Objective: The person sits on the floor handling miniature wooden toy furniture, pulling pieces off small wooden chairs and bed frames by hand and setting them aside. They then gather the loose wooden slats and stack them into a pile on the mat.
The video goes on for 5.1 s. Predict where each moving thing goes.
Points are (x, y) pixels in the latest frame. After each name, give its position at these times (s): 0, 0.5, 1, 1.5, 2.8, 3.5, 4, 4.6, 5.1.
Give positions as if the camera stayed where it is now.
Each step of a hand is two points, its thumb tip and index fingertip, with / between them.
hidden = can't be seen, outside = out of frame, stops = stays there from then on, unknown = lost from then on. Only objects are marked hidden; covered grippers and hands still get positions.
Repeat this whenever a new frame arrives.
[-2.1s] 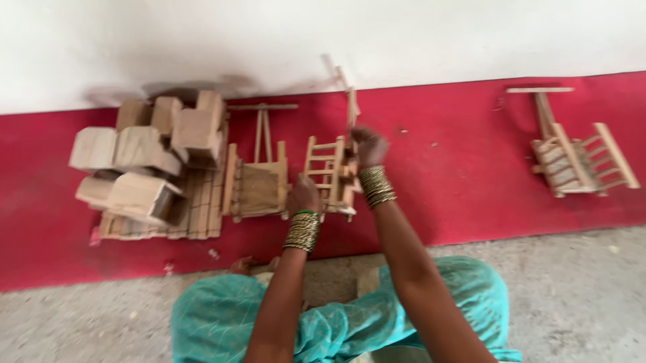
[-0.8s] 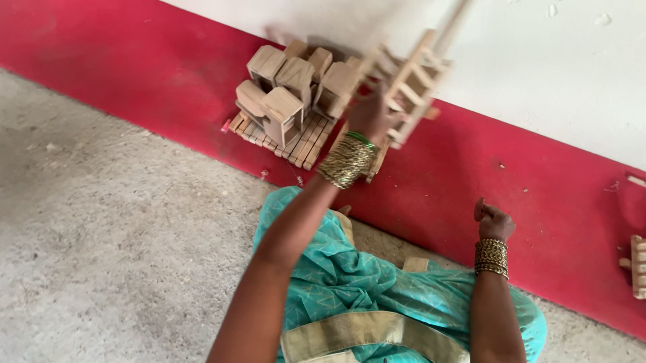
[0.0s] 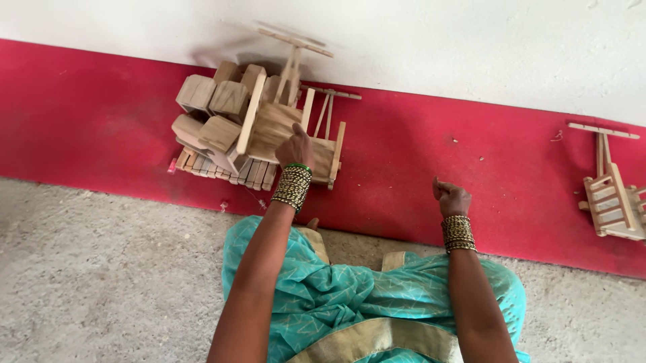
wooden toy cart with light bed: (275, 127) (295, 148) (299, 145) stops
wooden toy cart with greyish bed: (616, 205) (616, 205) (616, 205) (627, 204) (399, 184) (399, 187) (399, 181) (403, 179) (405, 177)
left hand: (302, 133)/(295, 135) (326, 158)/(311, 149) (328, 169)/(320, 171) (319, 165)/(309, 150) (380, 189)/(371, 159) (379, 193)/(369, 163) (399, 203)/(374, 162) (380, 192)/(378, 178) (378, 193)/(378, 179)
right hand: (441, 183)/(438, 176) (439, 183)/(434, 178) (497, 161)/(510, 156) (617, 211)/(635, 211) (426, 192)/(425, 192) (421, 144)/(416, 150) (401, 201)/(397, 201) (376, 138)/(369, 140) (386, 179)/(387, 173)

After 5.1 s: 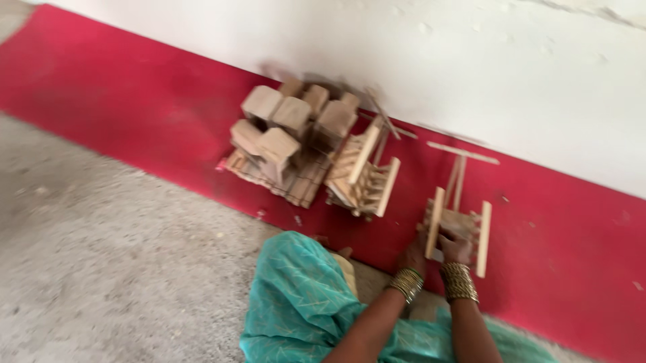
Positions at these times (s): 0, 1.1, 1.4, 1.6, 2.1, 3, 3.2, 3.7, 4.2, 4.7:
wooden toy cart with greyish bed: (457, 230) (451, 235) (456, 238) (451, 235) (439, 225) (412, 216) (414, 216) (418, 220) (427, 221) (427, 221)
small reddish sandpaper piece: hidden hidden hidden hidden hidden (428, 228) (425, 235) (458, 232) (451, 222) (433, 219)
left hand: (425, 240)/(427, 225) (423, 268)/(408, 221) (433, 257)/(453, 234) (477, 263)/(471, 229) (468, 223)/(463, 220) (406, 197)/(403, 197) (408, 196)/(404, 193) (407, 200)/(401, 194) (445, 240)/(430, 214) (428, 222)/(422, 215)
right hand: (437, 227)/(438, 222) (433, 265)/(429, 259) (494, 236)/(494, 232) (487, 250)/(481, 242) (467, 243)/(459, 228) (428, 237)/(430, 226) (428, 240)/(425, 231) (468, 234)/(465, 231) (457, 229)/(466, 224) (444, 226)/(450, 215)

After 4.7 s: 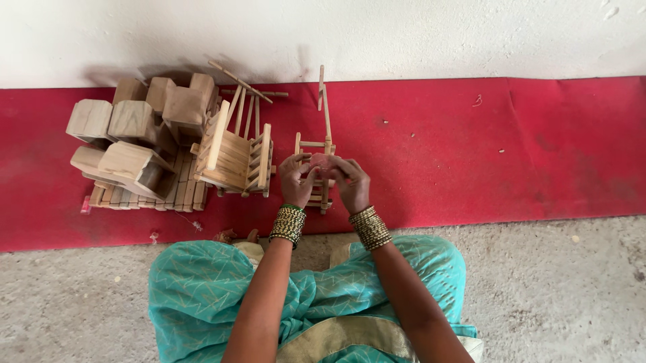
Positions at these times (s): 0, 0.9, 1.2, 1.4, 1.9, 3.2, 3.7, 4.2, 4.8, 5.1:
small reddish sandpaper piece: (322, 164) (330, 169) (331, 170) (330, 171) (319, 169) (329, 154) (329, 143) (333, 169) (338, 198) (364, 175)
left hand: (320, 169)/(314, 165) (325, 175)/(319, 172) (328, 178)/(321, 173) (330, 181)/(322, 175) (319, 172)/(317, 170) (317, 169)/(315, 163) (308, 173)/(306, 155) (310, 171)/(296, 147) (300, 163)/(290, 152) (302, 166)/(307, 175)
right hand: (331, 167)/(332, 155) (337, 168)/(339, 160) (338, 167)/(341, 165) (333, 166)/(338, 165) (323, 177)/(325, 168) (333, 147)/(338, 146) (330, 135)/(334, 142) (326, 154)/(327, 160) (342, 195)/(341, 196) (365, 170)/(365, 167)

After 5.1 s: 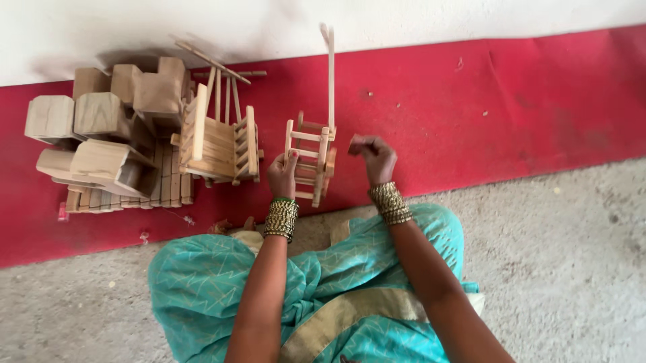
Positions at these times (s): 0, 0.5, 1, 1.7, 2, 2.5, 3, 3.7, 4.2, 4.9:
wooden toy cart with greyish bed: (310, 159) (307, 169) (305, 164) (302, 164) (304, 164) (305, 162) (306, 158) (303, 161) (301, 147) (318, 132)
small reddish sandpaper piece: (355, 148) (324, 157) (327, 146) (332, 130) (334, 124) hidden hidden (339, 154) (324, 156) (341, 105)
left hand: (290, 146)/(296, 154) (280, 159)/(285, 181) (307, 140)/(307, 138) (295, 131)/(298, 141) (295, 131)/(299, 141) (302, 122)/(304, 134) (307, 121)/(308, 129) (294, 124)/(297, 128) (298, 111)/(292, 115) (315, 127)/(316, 127)
right hand: (356, 143)/(355, 140) (331, 153)/(328, 157) (322, 153)/(318, 153) (321, 128)/(312, 128) (340, 120)/(338, 122) (340, 150)/(335, 150) (325, 164)/(317, 162) (347, 150)/(342, 148) (325, 154)/(324, 150) (351, 94)/(343, 92)

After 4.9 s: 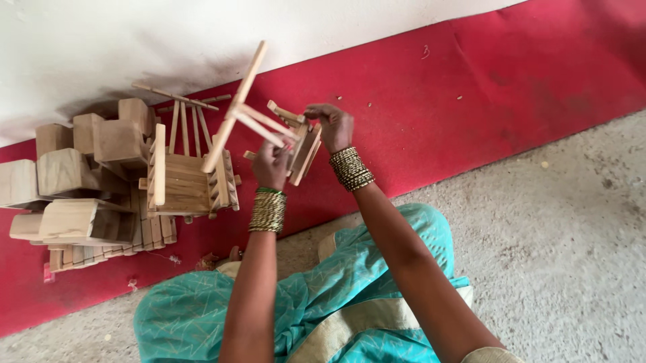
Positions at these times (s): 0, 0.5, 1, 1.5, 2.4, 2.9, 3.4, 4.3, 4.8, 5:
wooden toy cart with greyish bed: (290, 146) (274, 163) (272, 169) (268, 170) (281, 170) (297, 171) (316, 154) (311, 141) (286, 145) (285, 148)
small reddish sandpaper piece: (308, 115) (300, 149) (291, 121) (305, 128) (328, 141) hidden hidden hidden (322, 149) (331, 157)
left hand: (286, 141)/(288, 141) (259, 172)/(258, 174) (242, 165)/(234, 159) (232, 158)/(230, 153) (254, 147)/(252, 136) (286, 151)/(282, 130) (275, 116)/(246, 92) (318, 157)/(281, 150) (267, 166)/(251, 151) (276, 177)/(255, 163)
right hand: (316, 102)/(307, 102) (303, 141)/(299, 146) (290, 115)/(291, 117) (301, 145)/(310, 152) (329, 136)/(321, 137) (316, 156)/(306, 141) (329, 125)/(327, 125) (339, 129)/(342, 133) (315, 142)/(315, 149) (324, 144)/(319, 143)

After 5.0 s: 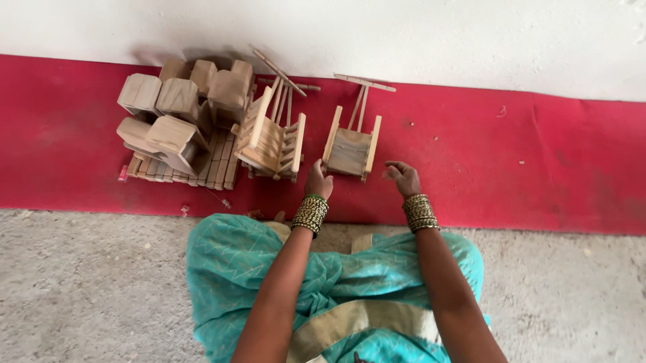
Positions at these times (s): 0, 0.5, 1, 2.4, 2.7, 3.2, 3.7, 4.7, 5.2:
wooden toy cart with greyish bed: (351, 149) (351, 150) (351, 153) (361, 161) (361, 160) (365, 154) (346, 156) (334, 155) (330, 155)
small reddish sandpaper piece: (389, 171) (382, 149) (372, 153) hidden hidden hidden hidden hidden hidden
left hand: (333, 171)/(320, 152) (338, 155)/(324, 138) (345, 146)/(321, 122) (345, 142)/(337, 130) (347, 140)/(337, 129) (351, 140)/(336, 121) (336, 155)/(321, 146) (229, 137)/(226, 128) (236, 144)/(229, 130)
right hand: (388, 158)/(382, 156) (382, 148)/(385, 136) (375, 152)/(373, 150) (359, 145)/(356, 136) (340, 152)/(342, 149) (353, 181)/(348, 172) (366, 164)/(366, 164) (348, 148)/(358, 152) (343, 144)/(353, 150)

